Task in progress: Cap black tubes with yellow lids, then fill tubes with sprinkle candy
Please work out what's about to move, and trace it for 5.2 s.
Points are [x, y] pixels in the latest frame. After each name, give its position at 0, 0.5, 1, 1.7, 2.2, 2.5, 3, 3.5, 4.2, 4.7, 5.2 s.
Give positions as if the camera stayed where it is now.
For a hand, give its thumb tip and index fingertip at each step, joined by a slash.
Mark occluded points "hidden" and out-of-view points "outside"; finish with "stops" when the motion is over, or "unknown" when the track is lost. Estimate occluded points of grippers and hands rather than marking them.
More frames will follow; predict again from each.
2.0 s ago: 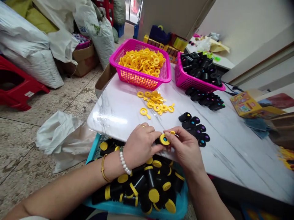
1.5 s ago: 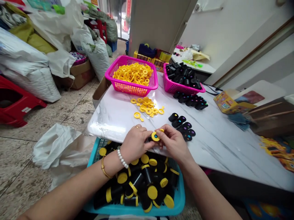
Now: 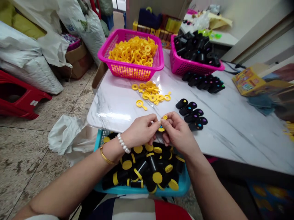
black tube: [154, 132] [156, 135] [149, 148] hidden hidden hidden hidden hidden hidden hidden hidden
yellow flip lid: [162, 125] [160, 132] [154, 143] hidden hidden hidden hidden hidden hidden hidden hidden
black tube: [197, 126] [197, 126] [197, 126] [197, 126] [197, 126] [197, 128] [153, 124] [155, 125] [154, 125] [156, 127] [155, 128]
yellow flip lid: [140, 104] [140, 104] [140, 104] [143, 108] [196, 147] [196, 142] [177, 136] [165, 121] [158, 123] [158, 124] [160, 126]
left hand: [162, 125]/[160, 131] [161, 136]/[163, 129] [151, 148]/[152, 143] [143, 112]/[143, 107] [197, 140]/[194, 138] [198, 135]/[193, 125] [159, 130]/[155, 122] [158, 131]/[155, 126] [159, 130]/[156, 126] [160, 126]/[157, 122] [161, 130]/[161, 125]
right hand: [161, 121]/[164, 123] [166, 121]/[166, 127] [166, 139]/[163, 136] [183, 150]/[180, 153] [200, 146]/[198, 142] [203, 139]/[196, 132] [185, 137]/[178, 134] [163, 124]/[161, 119] [157, 119]/[154, 118] [159, 118]/[159, 119] [165, 120]/[160, 120]

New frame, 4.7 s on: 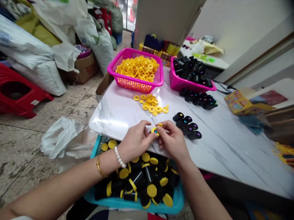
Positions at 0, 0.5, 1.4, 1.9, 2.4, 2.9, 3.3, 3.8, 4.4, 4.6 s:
black tube: [153, 134] [152, 134] [153, 149] hidden hidden hidden hidden hidden hidden hidden
yellow flip lid: [156, 131] [157, 133] [155, 143] hidden hidden hidden hidden hidden hidden hidden
black tube: [178, 117] [178, 117] [178, 117] [178, 117] [178, 117] [178, 117] [178, 117] [179, 114] [157, 139] [155, 140]
yellow flip lid: hidden hidden hidden hidden hidden [142, 110] [168, 138] [191, 152] [172, 146] [163, 140]
left hand: [157, 133]/[155, 129] [158, 137]/[158, 132] [152, 147]/[155, 139] [135, 137]/[134, 138] [142, 113]/[141, 110] [136, 111]/[133, 114] [161, 136]/[157, 140] [177, 117]/[184, 108] [158, 144]/[162, 138] [158, 143]/[160, 140]
right hand: [157, 125]/[157, 126] [162, 128]/[158, 127] [153, 143]/[152, 134] [137, 160]/[130, 149] [179, 157]/[174, 150] [174, 152]/[168, 147] [176, 150]/[174, 136] [194, 150]/[189, 140] [175, 143]/[170, 141] [165, 134]/[161, 132]

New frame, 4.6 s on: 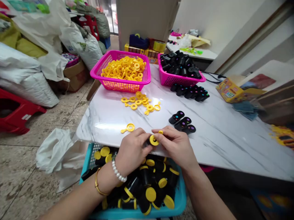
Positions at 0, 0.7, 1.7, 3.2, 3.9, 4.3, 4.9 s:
blue basket of capped tubes: [134, 182] [134, 182] [134, 182] [134, 182] [133, 190] stops
left hand: [152, 144]/[153, 140] [154, 138]/[154, 140] [158, 143]/[153, 142] [118, 182]/[117, 162] [80, 191]/[88, 172] outside/[118, 201] [124, 203]/[131, 177]
right hand: [156, 134]/[153, 132] [154, 133]/[151, 133] [154, 138]/[156, 136] [144, 186]/[138, 166] [185, 204]/[177, 195] outside/[169, 197] [153, 190]/[147, 174]

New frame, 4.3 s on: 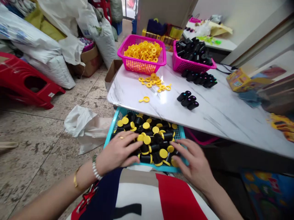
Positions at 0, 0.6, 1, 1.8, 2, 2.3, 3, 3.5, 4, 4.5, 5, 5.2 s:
black tube: [181, 97] [181, 97] [181, 97] [181, 97] [181, 97] [181, 97] [183, 96] [161, 106] [161, 107] [159, 109] [157, 108] [161, 107]
yellow flip lid: [146, 99] [146, 99] [146, 99] [146, 99] [147, 99] [168, 111] [190, 116] [184, 116] [171, 107] [163, 107] [163, 107] [164, 105]
left hand: [136, 156]/[139, 139] [143, 142]/[147, 129] [136, 122]/[134, 119] [145, 116]/[147, 109] [149, 102]/[148, 101] [168, 110]/[171, 113] [182, 100]/[183, 93] [162, 109]/[162, 104] [161, 112]/[161, 107] [161, 113]/[162, 107] [163, 108]/[160, 111] [164, 102]/[161, 109]
right hand: [174, 156]/[172, 143] [162, 140]/[158, 132] [166, 147]/[160, 137] [167, 142]/[159, 133] [169, 134]/[163, 124] [174, 114]/[171, 101] [190, 116]/[186, 113] [185, 113]/[180, 113] [174, 101]/[168, 102] [165, 100]/[162, 104] [162, 102]/[165, 110] [163, 100]/[167, 110]

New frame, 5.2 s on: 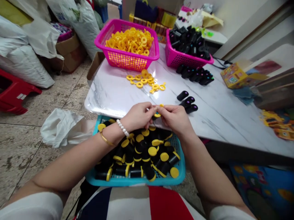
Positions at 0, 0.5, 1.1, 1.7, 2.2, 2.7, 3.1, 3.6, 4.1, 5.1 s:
black tube: [154, 116] [154, 121] [156, 129] [142, 146] [135, 136] [124, 148] [127, 141] hidden hidden hidden
yellow flip lid: [158, 112] [158, 118] [160, 124] [148, 143] [137, 130] [129, 143] [131, 138] hidden hidden hidden
black tube: [192, 109] [192, 109] [192, 109] [192, 109] [192, 109] [192, 109] [192, 110] [153, 109] [151, 107] [147, 111]
yellow flip lid: hidden hidden hidden hidden hidden hidden [156, 89] [156, 89] [151, 92] [152, 109]
left hand: [158, 111]/[155, 118] [158, 112]/[154, 120] [160, 129]/[162, 119] [148, 149]/[149, 141] [136, 138]/[136, 130] [129, 144]/[131, 134] [130, 139]/[128, 123] [150, 116]/[152, 106] [153, 112]/[153, 104] [153, 115]/[152, 111]
right hand: [156, 108]/[161, 120] [159, 108]/[158, 114] [169, 121]/[161, 121] [169, 119]/[166, 119] unknown

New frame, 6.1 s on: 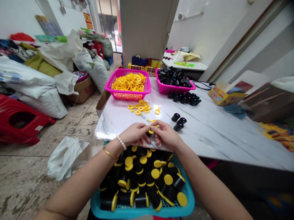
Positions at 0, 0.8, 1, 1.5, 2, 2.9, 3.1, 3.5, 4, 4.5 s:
black tube: [178, 127] [178, 127] [178, 127] [178, 127] [178, 127] [178, 127] [178, 127] [178, 127] [169, 135] [167, 137]
yellow flip lid: hidden hidden hidden hidden [153, 127] [160, 130] [169, 133] [187, 141] [182, 139] [173, 137]
left hand: [155, 126]/[152, 133] [151, 125]/[151, 131] [151, 125]/[151, 131] [145, 116]/[149, 129] [143, 124]/[142, 130] [155, 129]/[156, 130] [162, 139]/[162, 141] [178, 132]/[173, 125] [172, 142]/[170, 133] [175, 143]/[169, 139]
right hand: [150, 127]/[150, 128] [149, 131]/[151, 129] [150, 131]/[151, 129] [148, 132]/[143, 124] [149, 165]/[143, 156] [175, 146]/[171, 136] [166, 141]/[163, 139] [186, 139]/[184, 140] [187, 137]/[180, 134] [174, 132]/[172, 133]

